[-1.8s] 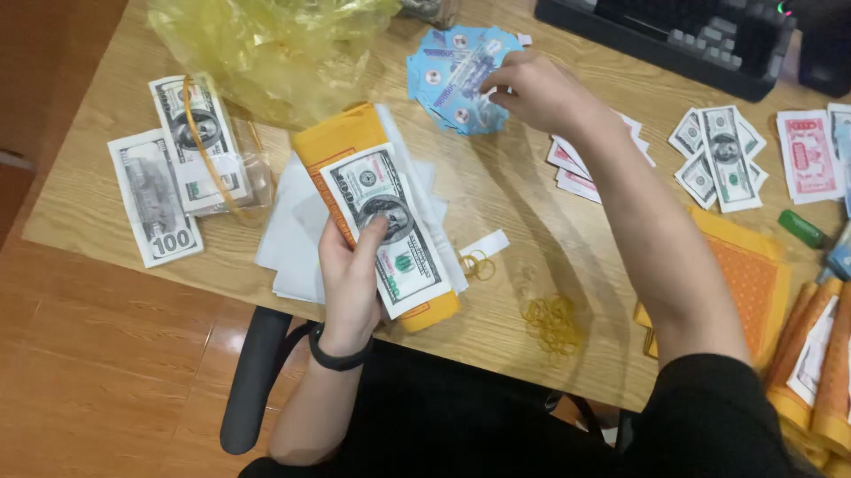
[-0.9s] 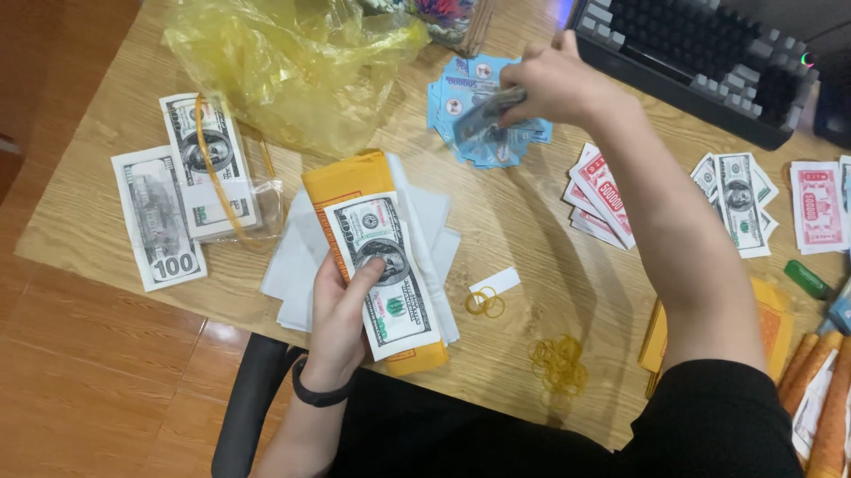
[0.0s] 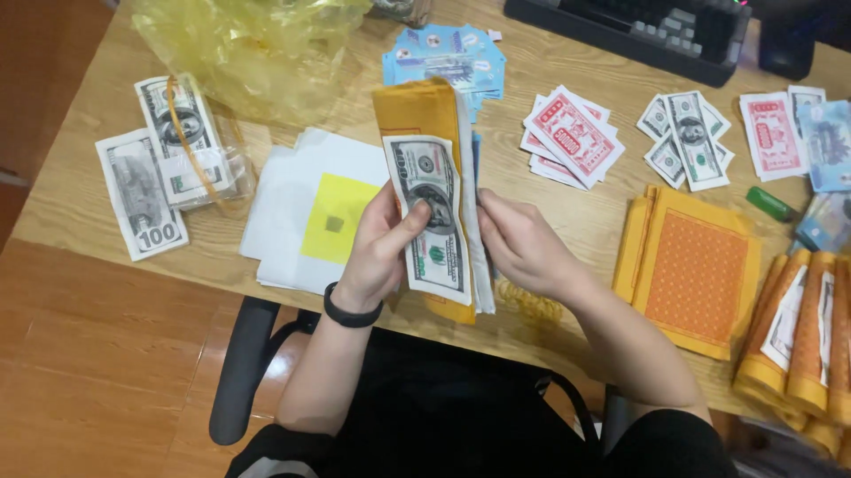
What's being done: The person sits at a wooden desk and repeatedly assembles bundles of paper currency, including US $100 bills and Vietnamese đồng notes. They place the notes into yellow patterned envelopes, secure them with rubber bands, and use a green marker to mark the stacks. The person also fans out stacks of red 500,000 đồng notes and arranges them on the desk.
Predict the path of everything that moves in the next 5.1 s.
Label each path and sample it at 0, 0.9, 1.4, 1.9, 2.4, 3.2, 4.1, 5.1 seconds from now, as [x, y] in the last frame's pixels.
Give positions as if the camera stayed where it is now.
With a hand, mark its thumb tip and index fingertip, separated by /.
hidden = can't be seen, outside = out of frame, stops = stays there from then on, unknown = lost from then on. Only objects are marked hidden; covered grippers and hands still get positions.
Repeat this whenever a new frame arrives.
folded orange paper bundle with $100 bill: [431, 202] [446, 228] [477, 221] [504, 231] [511, 233] [553, 249] [537, 299] [556, 308]
red 500000 note: [573, 133] [565, 119] [602, 183] [560, 239] [547, 238] [549, 286] [540, 324] [558, 336]
left hand: [424, 202]/[427, 178] [445, 224]/[445, 195] [472, 204]/[463, 174] [502, 223]/[497, 185] [526, 224]/[502, 185] [540, 265]/[524, 233] [526, 295]/[535, 275] [551, 311]/[543, 308]
right hand: [478, 214]/[470, 224] [566, 153]/[562, 112] [624, 182]/[612, 181] [560, 266]/[530, 237] [547, 288]/[523, 241] [566, 273]/[564, 264] [571, 281]/[574, 278] [549, 305]/[548, 279]

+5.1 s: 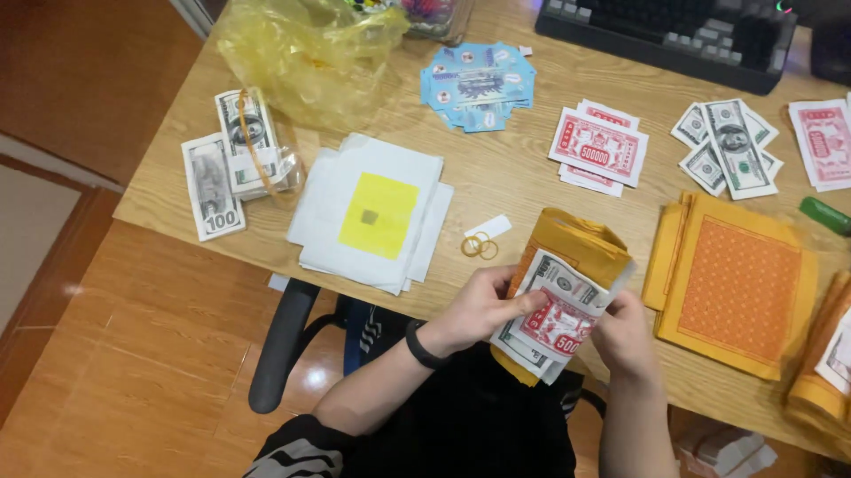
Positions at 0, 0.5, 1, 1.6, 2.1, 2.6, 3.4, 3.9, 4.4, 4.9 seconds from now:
folded orange paper bundle with $100 bill: [558, 295] [525, 254] [588, 216] [586, 191] [571, 212] [633, 218] [596, 217] [677, 268] outside outside
blue banknote: hidden hidden hidden hidden [582, 205] hidden hidden hidden hidden outside
red 500000 note: [560, 323] [534, 278] [581, 248] [597, 226] [610, 209] [601, 246] [598, 236] [689, 295] outside outside
left hand: [553, 297]/[546, 295] [513, 248]/[522, 236] [553, 269]/[546, 254] [614, 250]/[604, 244] [580, 311]/[611, 271] [564, 212]/[563, 205] [541, 223]/[536, 189] [622, 264]/[624, 235] [579, 268]/[590, 272] [569, 270]/[579, 276]
right hand: [561, 303]/[562, 278] [592, 277]/[600, 244] [590, 245]/[611, 245] [612, 243]/[613, 250] [594, 233]/[600, 233] [624, 237]/[640, 220] [612, 233]/[596, 258] [733, 335]/[643, 279] outside outside

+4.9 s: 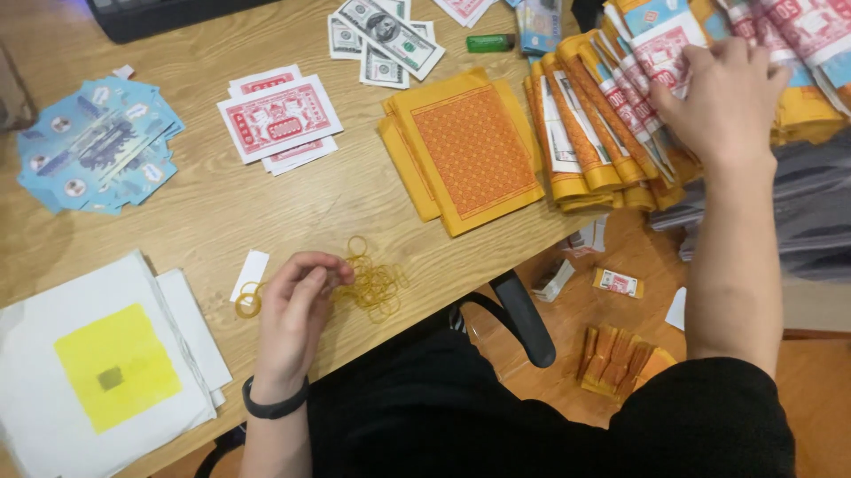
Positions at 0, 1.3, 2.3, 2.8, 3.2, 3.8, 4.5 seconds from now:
orange patterned paper sheets: [471, 153] [471, 153] [472, 151] [490, 113] [333, 191] [311, 217] [304, 229]
white paper sheets with yellow square: [113, 368] [113, 368] [113, 368] [113, 368] [108, 371] [105, 348] [121, 349]
left hand: [322, 270]/[336, 265] [193, 348]/[191, 341] [227, 342]/[233, 327] [219, 331]/[231, 321] [131, 358]/[116, 346] [131, 368]/[83, 339] [43, 398]/[42, 385]
right hand: [656, 83]/[691, 56] [487, 93]/[478, 98] [476, 124]/[500, 110] [521, 56]/[539, 48] [335, 145]/[339, 135] [310, 173]/[315, 156] [319, 193]/[303, 165]

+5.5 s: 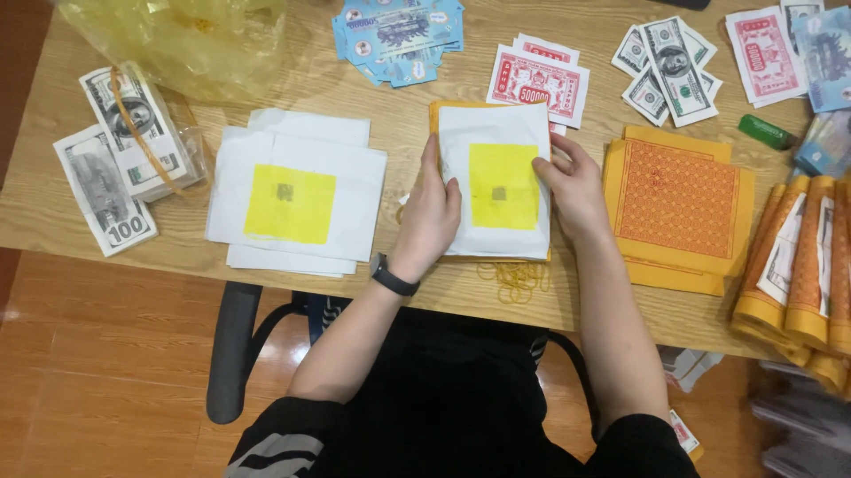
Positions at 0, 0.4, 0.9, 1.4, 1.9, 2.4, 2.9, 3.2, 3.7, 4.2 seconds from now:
orange patterned paper sheets: [487, 179] [509, 74] [513, 147] [552, 112] [535, 247] [539, 264] [540, 273] [505, 227] [461, 240] [451, 228]
white paper sheets with yellow square: [497, 183] [514, 180] [527, 220] [546, 186] [529, 284] [544, 304] [586, 293] [554, 223] [502, 224] [489, 210]
$100 bill: [677, 70] [677, 70] [677, 70] [677, 70] [677, 70] [677, 70] [677, 70] [677, 70] [677, 70] [668, 45]
left hand: [451, 182]/[432, 133] [474, 120]/[445, 53] [500, 185]/[506, 176] [467, 171]/[480, 158] [446, 232]/[484, 214] [432, 249]/[485, 242] [516, 243]/[527, 227] [502, 218]/[509, 199] [468, 239]/[473, 227] [458, 221]/[465, 209]
right hand: [538, 161]/[549, 136] [556, 151]/[566, 118] [560, 186]/[569, 142] [576, 220]/[598, 149] [611, 239]/[593, 225] [616, 236]/[601, 243] [604, 243]/[568, 221] [606, 109]/[553, 90] [666, 74]/[653, 70] [649, 91]/[679, 36]

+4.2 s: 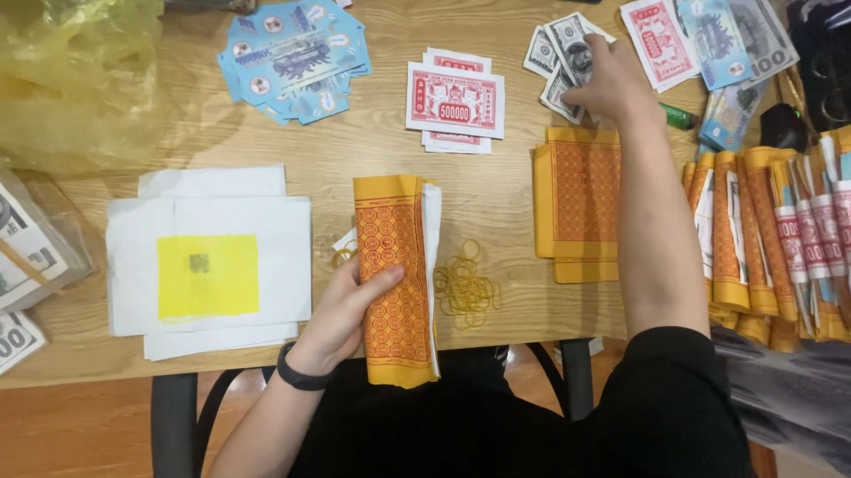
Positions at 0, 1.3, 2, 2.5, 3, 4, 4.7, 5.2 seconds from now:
orange patterned paper sheets: [395, 279] [401, 256] [291, 274] [237, 243] [306, 242] [317, 240] [357, 231] [359, 231]
white paper sheets with yellow square: [431, 259] hidden hidden [249, 223] [318, 239] [346, 223] hidden hidden
$100 bill: [577, 53] [374, 298] [216, 288] [150, 276] [200, 309] [283, 265] [314, 274] [337, 270]
blue banknote: [296, 56] [296, 56] [284, 58] [253, 78] [336, 222] hidden hidden hidden
red 500000 note: [455, 101] [455, 101] [455, 101] [455, 101] [455, 101] [449, 95] [392, 224] [417, 224]
left hand: [401, 273]/[407, 254] [396, 218]/[417, 210] [284, 263]/[290, 234] [225, 247]/[223, 224] [293, 244]/[304, 217] [314, 246]/[310, 221] [356, 222]/[337, 186] [349, 225]/[333, 182]
right hand: [566, 99]/[585, 40] [431, 286]/[414, 286] [324, 93]/[268, 50] [263, 75]/[245, 35] [338, 241]/[346, 171] [462, 128]/[448, 88] [410, 243]/[360, 224] [425, 255]/[377, 229]

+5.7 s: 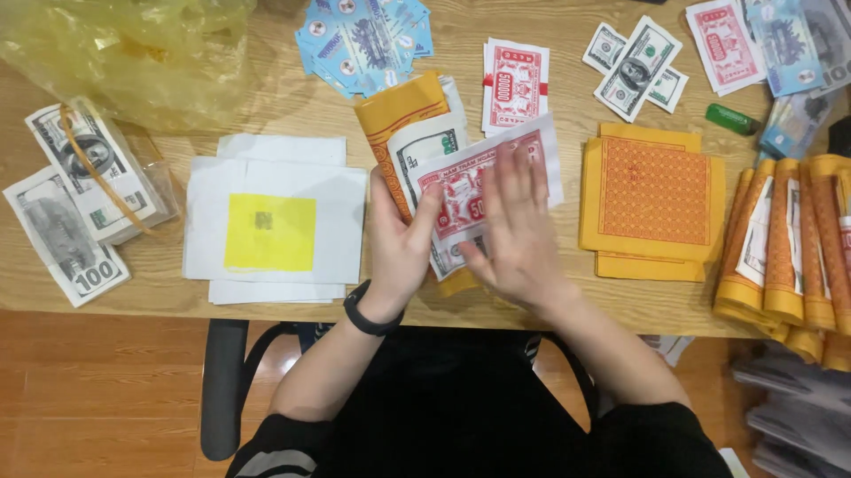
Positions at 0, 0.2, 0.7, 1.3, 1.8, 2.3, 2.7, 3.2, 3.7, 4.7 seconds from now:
orange patterned paper sheets: [425, 183] [425, 183] [478, 178] [404, 172] [466, 221] [482, 243] [517, 283] [498, 330] [502, 301] [491, 245]
$100 bill: [439, 186] [438, 186] [478, 194] [410, 189] [460, 237] [472, 258] [504, 300] [484, 336] [501, 309] hidden
red 500000 note: [485, 183] [468, 191] [487, 211] [426, 195] [468, 250] [478, 268] [509, 308] [494, 355] [501, 320] hidden
left hand: [433, 190]/[411, 157] [437, 193]/[415, 156] [461, 203]/[425, 150] [403, 185]/[399, 165] [454, 234]/[457, 216] [469, 247]/[474, 237] [506, 288]/[512, 270] [503, 339]/[501, 335] [496, 318]/[492, 290] [532, 291]/[519, 295]
right hand: [460, 250]/[469, 174] [453, 263]/[469, 174] [492, 199]/[497, 179] [518, 228]/[514, 216] [525, 230]/[530, 224] [528, 232]/[524, 226] [520, 276]/[534, 250] [526, 337]/[521, 321] [513, 298]/[542, 249] [531, 269]/[565, 237]

